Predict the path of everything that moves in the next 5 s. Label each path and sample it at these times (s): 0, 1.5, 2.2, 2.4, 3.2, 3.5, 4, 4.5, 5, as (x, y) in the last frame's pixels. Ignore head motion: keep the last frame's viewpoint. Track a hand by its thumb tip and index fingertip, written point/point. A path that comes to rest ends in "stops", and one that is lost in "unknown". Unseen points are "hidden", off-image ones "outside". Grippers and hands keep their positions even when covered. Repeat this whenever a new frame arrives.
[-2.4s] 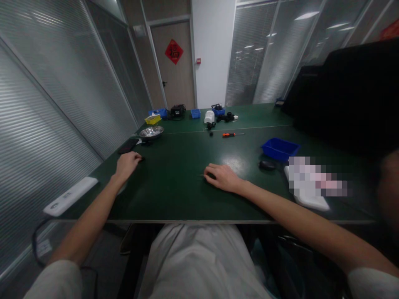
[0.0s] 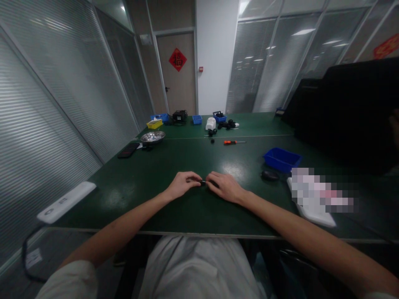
small black plastic part: (203, 183) (199, 183) (197, 182) (176, 172) (120, 165) (119, 165) (120, 164) (180, 173) (199, 183)
left hand: (201, 185)/(202, 181) (198, 180)/(200, 177) (196, 184)/(199, 180) (174, 174)/(178, 171) (120, 167)/(121, 164) (119, 167)/(120, 165) (119, 168)/(118, 166) (176, 174)/(178, 173) (198, 183)/(200, 180)

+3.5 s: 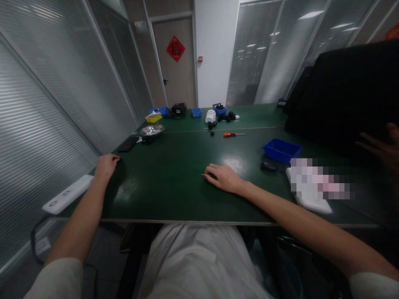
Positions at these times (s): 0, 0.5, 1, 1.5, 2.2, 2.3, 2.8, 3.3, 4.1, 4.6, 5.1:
small black plastic part: (119, 159) (120, 158) (179, 165) (199, 174) (201, 173) (201, 174) (202, 175) (199, 174) (193, 172) (119, 160) (117, 160)
left hand: (119, 160)/(120, 158) (119, 161)/(118, 159) (176, 166)/(178, 165) (198, 174)/(199, 171) (198, 174)/(201, 173) (198, 175)/(201, 173) (201, 177)/(202, 174) (198, 172)/(199, 170) (192, 173)/(195, 171) (122, 158)/(122, 160) (118, 161)/(117, 160)

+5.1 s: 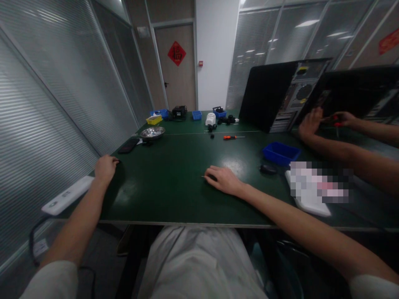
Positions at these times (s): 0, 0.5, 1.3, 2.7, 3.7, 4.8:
small black plastic part: (118, 161) (126, 161) (202, 177) (198, 177) (128, 159) (120, 160)
left hand: (119, 162)/(118, 161) (127, 162)/(127, 162) (199, 179)/(201, 176) (198, 173)/(201, 173) (128, 161)/(129, 158) (120, 161)/(120, 159)

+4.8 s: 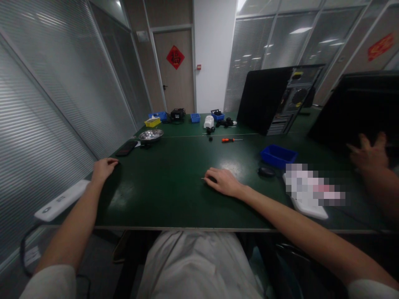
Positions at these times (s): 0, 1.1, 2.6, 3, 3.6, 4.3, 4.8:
small black plastic part: (117, 163) hidden (202, 180) (201, 180) (202, 180) (199, 180) (198, 178)

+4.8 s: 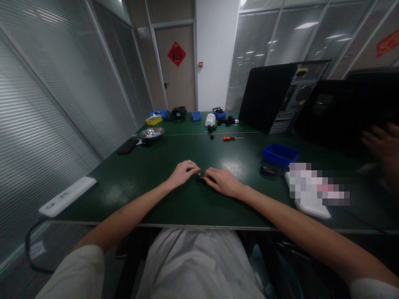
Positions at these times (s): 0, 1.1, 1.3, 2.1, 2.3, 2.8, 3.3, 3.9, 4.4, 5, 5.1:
small black plastic part: (199, 176) (152, 160) (121, 162) (113, 163) (113, 163) (114, 164) (115, 163) (205, 178) stops
left hand: (199, 171)/(201, 172) (150, 162)/(153, 159) (121, 164)/(123, 161) (113, 164)/(114, 160) (113, 164)/(115, 162) (114, 163)/(113, 165) (117, 162)/(117, 162) (204, 179)/(204, 178) (200, 177)/(201, 174) stops

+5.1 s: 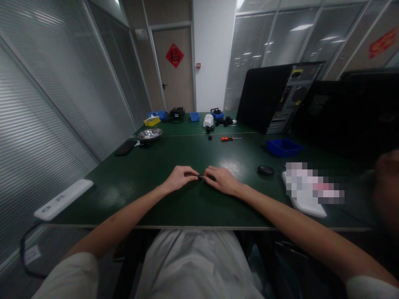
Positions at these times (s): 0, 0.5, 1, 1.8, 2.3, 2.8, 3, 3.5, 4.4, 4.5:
small black plastic part: (200, 178) (201, 178) (197, 177) (196, 175) (133, 161) (117, 163) (117, 162) (114, 163) (126, 159) (145, 158)
left hand: (198, 179)/(200, 176) (200, 180)/(201, 178) (197, 174)/(198, 172) (195, 177)/(199, 175) (133, 162)/(135, 159) (116, 163)/(117, 159) (116, 164)/(118, 160) (114, 165)/(115, 163) (127, 161)/(127, 161) (144, 161)/(146, 160)

